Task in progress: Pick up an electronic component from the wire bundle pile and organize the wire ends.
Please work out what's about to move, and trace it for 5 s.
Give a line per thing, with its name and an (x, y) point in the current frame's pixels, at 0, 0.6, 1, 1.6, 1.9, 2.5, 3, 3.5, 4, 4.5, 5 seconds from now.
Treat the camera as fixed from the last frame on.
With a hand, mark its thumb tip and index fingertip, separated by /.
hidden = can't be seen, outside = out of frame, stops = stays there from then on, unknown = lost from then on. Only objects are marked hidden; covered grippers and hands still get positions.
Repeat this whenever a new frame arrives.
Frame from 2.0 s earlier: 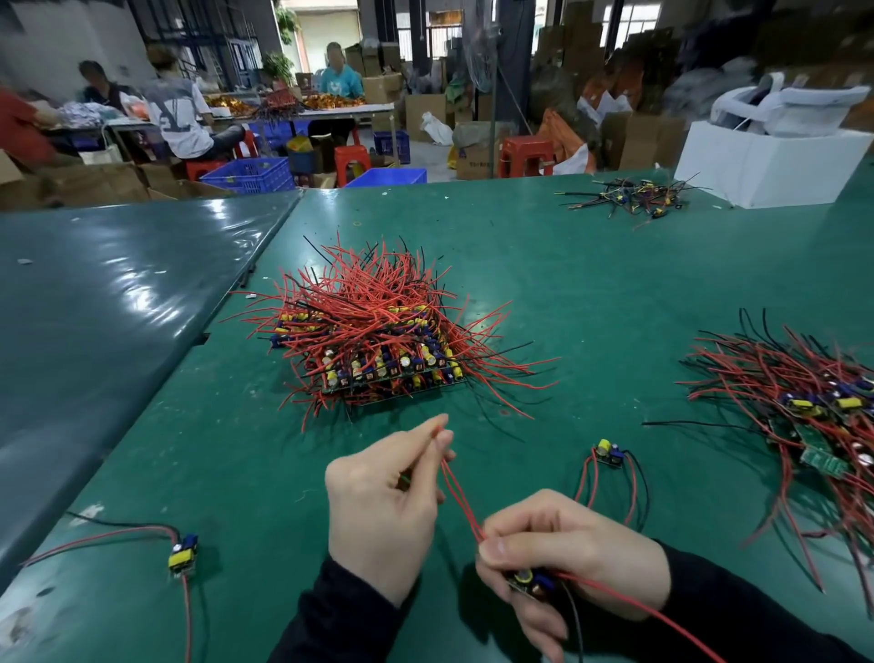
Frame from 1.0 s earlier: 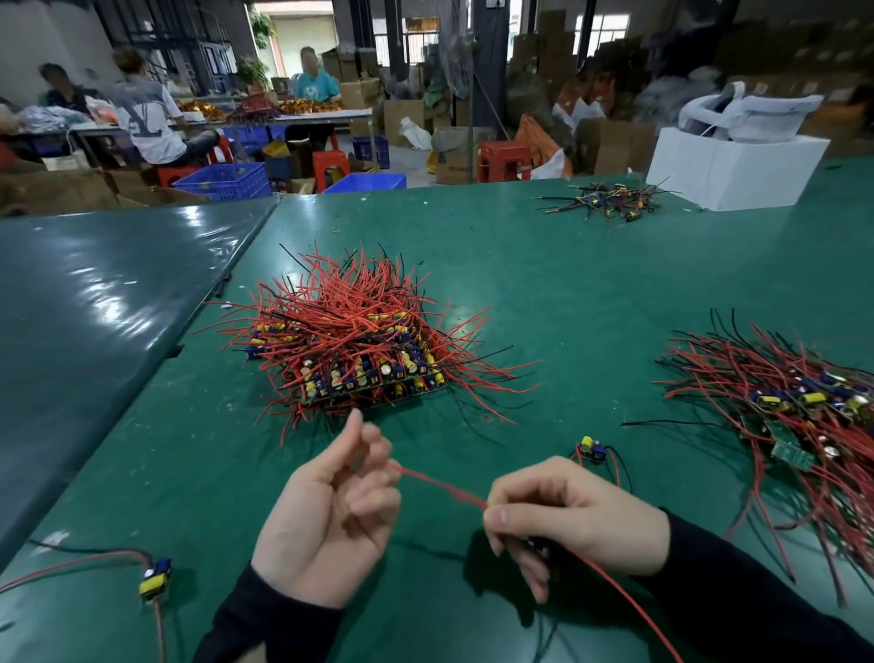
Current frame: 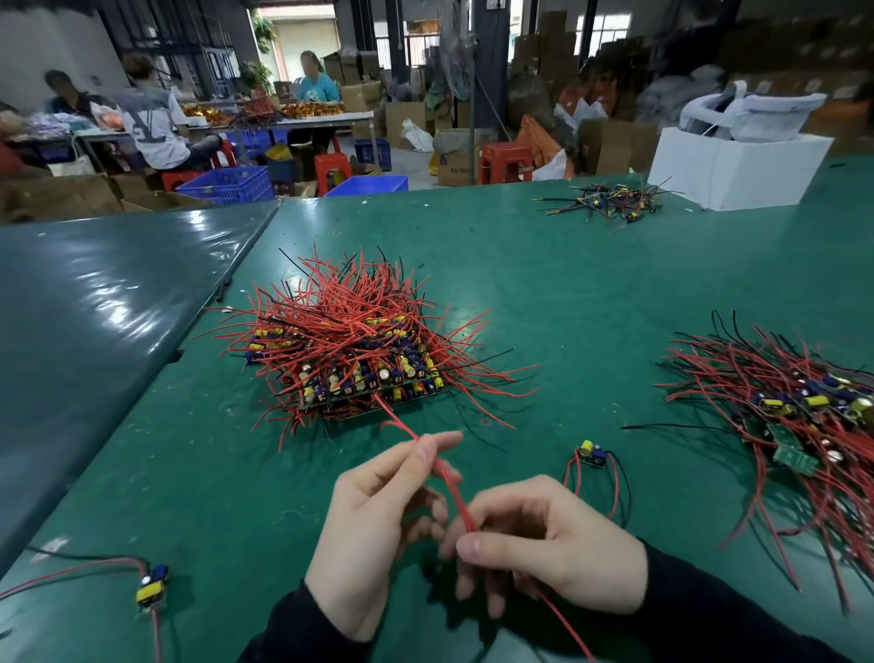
small circuit board with red and black wires: (508, 567) (503, 478) (517, 473) (501, 488) (494, 485) (484, 493) (484, 493) (483, 498) (476, 505) (480, 505) (492, 521)
left hand: (437, 450)/(467, 440) (531, 534)/(513, 506) (485, 547)/(482, 490) (491, 493)/(498, 471) (464, 463)/(473, 463) (470, 470)/(476, 467) (462, 461)/(462, 485) (458, 469)/(484, 464) (487, 477)/(474, 466) (473, 480)/(478, 473) (459, 472)/(468, 462)
right hand: (455, 535)/(447, 548) (494, 449)/(472, 450) (506, 448)/(485, 433) (488, 481)/(491, 475) (468, 516)/(482, 482) (465, 509)/(457, 495) (470, 492)/(466, 509) (478, 510)/(457, 514) (454, 521)/(447, 505) (462, 497)/(457, 501) (464, 500)/(465, 520)

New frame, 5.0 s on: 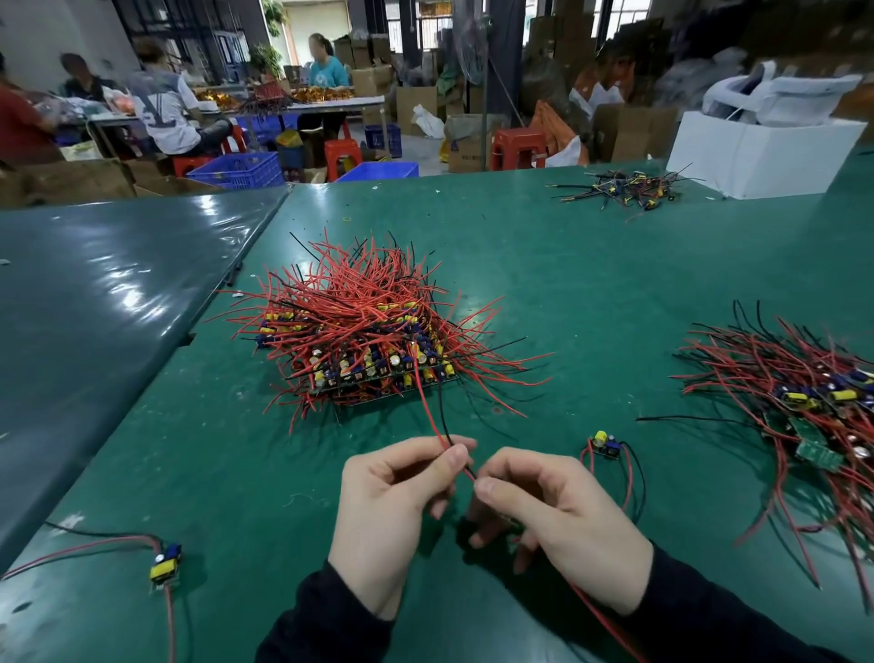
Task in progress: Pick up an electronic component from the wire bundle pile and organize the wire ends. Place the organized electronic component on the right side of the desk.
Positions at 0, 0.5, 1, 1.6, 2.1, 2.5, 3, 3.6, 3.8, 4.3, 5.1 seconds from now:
small circuit board with red and black wires: (503, 509) (517, 518) (506, 513) (505, 526) (528, 552) (507, 560) (506, 555) (491, 561) (488, 570) (784, 389) (827, 387)
left hand: (470, 458)/(479, 449) (459, 449)/(473, 447) (414, 430)/(421, 435) (405, 437)/(427, 417) (417, 424)/(406, 405) (402, 428)/(404, 402) (386, 413)/(393, 402) (371, 414)/(384, 422) (377, 419)/(386, 427) (400, 418)/(429, 414) (417, 436)/(440, 437)
right hand: (474, 486)/(475, 506) (483, 488)/(490, 513) (471, 502)/(488, 522) (465, 516)/(477, 538) (489, 520)/(502, 546) (469, 524)/(466, 547) (469, 517)/(462, 553) (451, 530)/(449, 561) (444, 544)/(445, 562) (728, 385)/(754, 394) (598, 448)/(609, 427)

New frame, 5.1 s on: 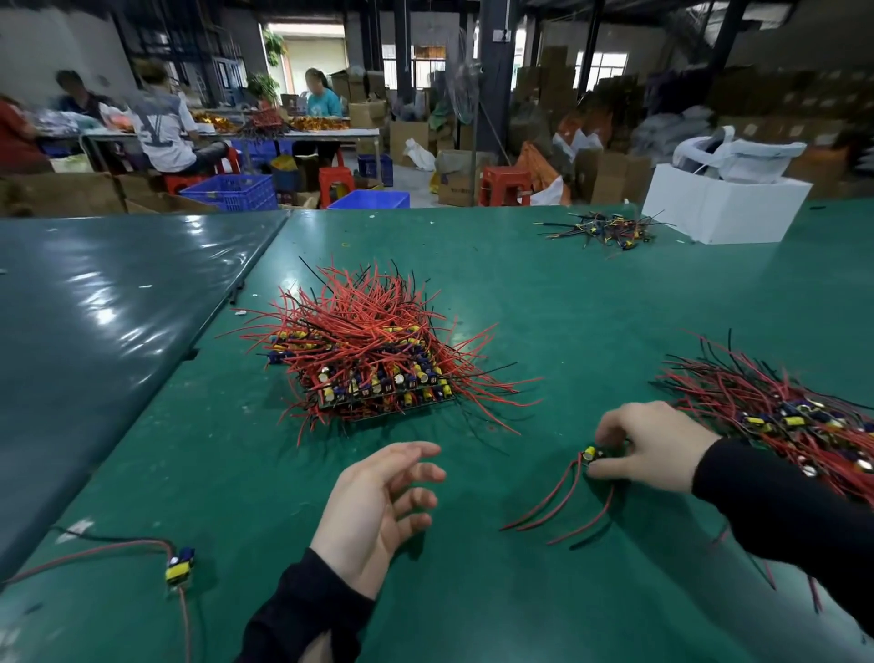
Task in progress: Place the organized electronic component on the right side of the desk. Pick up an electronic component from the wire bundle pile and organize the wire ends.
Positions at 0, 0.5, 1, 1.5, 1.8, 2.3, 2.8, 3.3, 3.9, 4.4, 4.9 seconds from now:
small circuit board with red and black wires: (594, 454) (479, 462) (474, 471) (488, 496) (502, 453) (491, 473) (477, 494) (494, 522) (490, 511) (485, 517) (486, 536)
left hand: (421, 451)/(443, 452) (500, 492)/(488, 490) (473, 502)/(471, 488) (478, 521)/(489, 487) (432, 462)/(454, 428) (478, 474)/(482, 448) (460, 460)/(479, 480) (456, 460)/(476, 465) (454, 460)/(471, 480) (457, 481)/(456, 503) (436, 457)/(458, 465)
right hand: (583, 466)/(592, 448) (485, 468)/(466, 454) (484, 486)/(471, 469) (489, 516)/(471, 492) (497, 475)/(482, 464) (487, 489)/(459, 477) (461, 529)/(459, 494) (451, 512)/(454, 518) (456, 495)/(462, 528) (454, 517)/(456, 529) (443, 514)/(449, 556)

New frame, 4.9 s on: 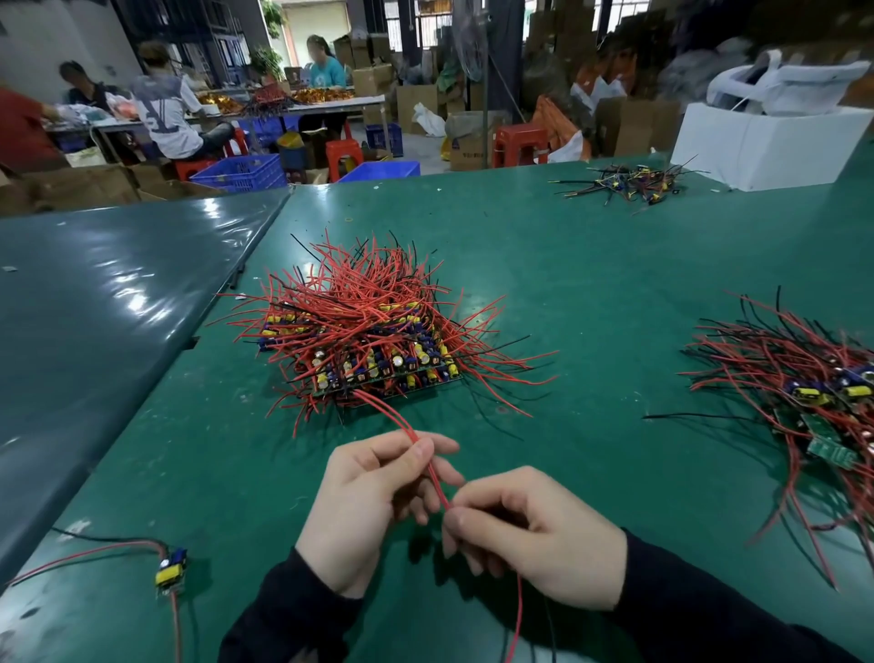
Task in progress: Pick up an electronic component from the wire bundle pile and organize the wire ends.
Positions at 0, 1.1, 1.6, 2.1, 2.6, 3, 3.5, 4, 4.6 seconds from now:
small circuit board with red and black wires: (489, 539) (494, 551) (492, 559) (492, 548) (491, 532) (496, 546) (524, 434) (488, 440) (409, 432)
left hand: (435, 447)/(460, 455) (390, 426)/(415, 435) (384, 418)/(395, 396) (373, 413)/(384, 386) (446, 464)/(456, 476) (401, 424)/(418, 433) (461, 483)/(491, 489) (473, 442)/(478, 442) (380, 407)/(391, 398)
right hand: (444, 510)/(450, 558) (446, 527)/(455, 572) (440, 534)/(448, 581) (444, 522)/(447, 566) (454, 505)/(452, 548) (443, 517)/(447, 560) (524, 401)/(505, 400) (504, 418)/(512, 417) (563, 411)/(535, 374)

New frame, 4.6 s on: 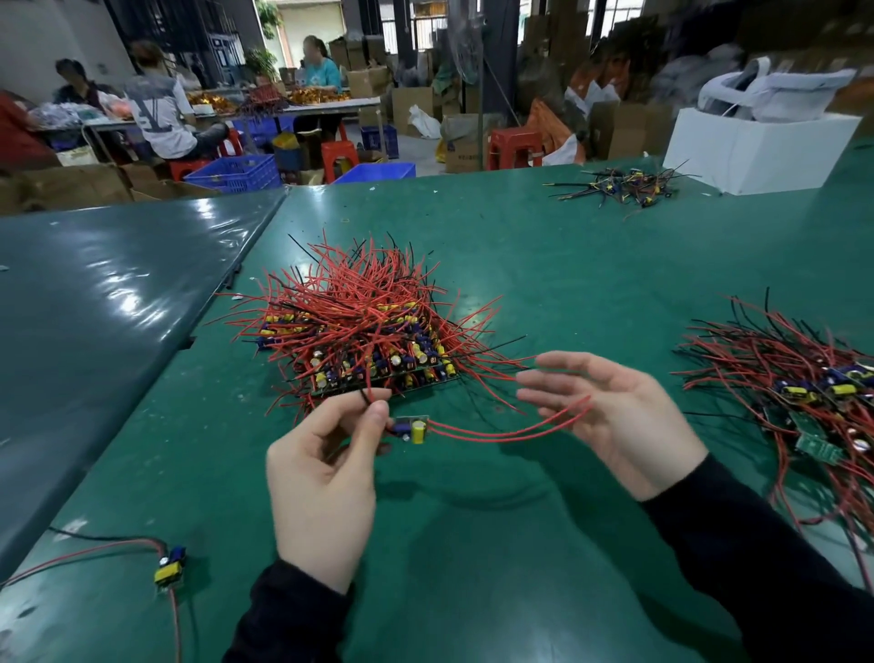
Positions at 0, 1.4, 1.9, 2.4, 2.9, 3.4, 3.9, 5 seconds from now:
small circuit board with red and black wires: (408, 429) (473, 475) (469, 477) (468, 491) (482, 519) (490, 519) (479, 534) (482, 566)
left hand: (379, 404)/(390, 395) (467, 468)/(465, 441) (460, 461)/(457, 429) (442, 457)/(451, 441) (468, 478)/(466, 455) (457, 452)/(457, 431) (433, 440)/(433, 429) (400, 428)/(395, 429)
right hand: (560, 408)/(533, 372) (456, 472)/(441, 505) (452, 470)/(435, 498) (449, 487)/(441, 527) (458, 506)/(464, 513) (452, 502)/(461, 514) (439, 496)/(451, 524) (432, 523)/(454, 553)

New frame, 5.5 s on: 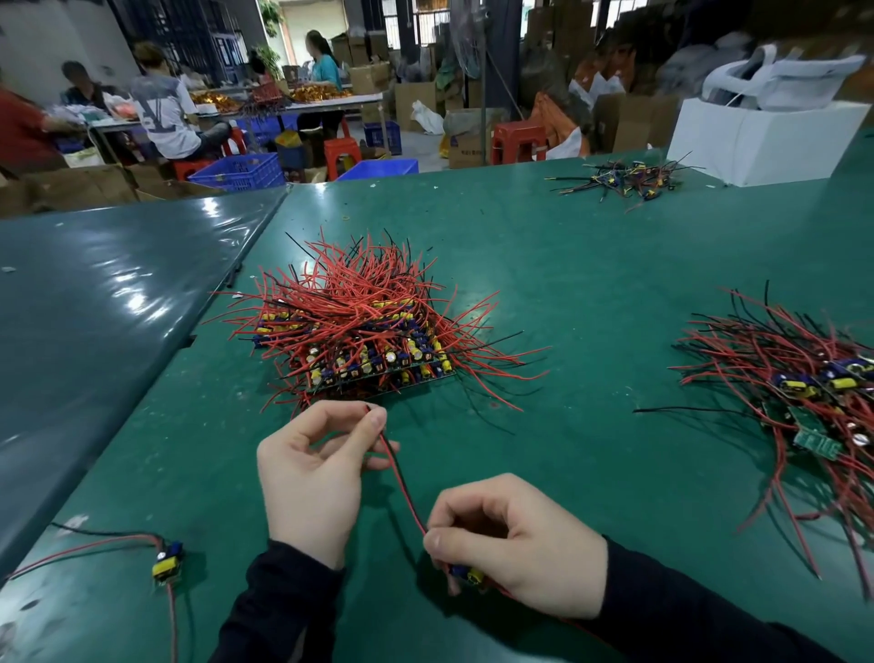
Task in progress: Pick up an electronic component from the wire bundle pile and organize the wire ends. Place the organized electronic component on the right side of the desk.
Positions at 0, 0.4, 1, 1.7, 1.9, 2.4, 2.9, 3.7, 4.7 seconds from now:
small circuit board with red and black wires: (468, 574) (487, 517) (489, 528) (479, 511) (480, 517) (513, 557) (802, 377) hidden hidden
panel of circuit boards with red wires: (369, 340) (369, 340) (369, 340) (369, 340) (369, 340) (369, 340) (369, 340) (368, 338) (393, 447)
left hand: (378, 412)/(374, 419) (392, 405)/(389, 411) (367, 397)/(370, 399) (449, 463)/(396, 380) (441, 454)/(435, 435) (403, 419)/(418, 425) (434, 432)/(452, 445) (348, 435)/(365, 413) unknown
right hand: (421, 533)/(439, 557) (465, 485)/(474, 511) (456, 491)/(465, 513) (447, 470)/(454, 493) (445, 479)/(457, 503) (470, 526)/(482, 545) (783, 355)/(806, 363) (378, 289)/(433, 284) (489, 526)/(468, 459)

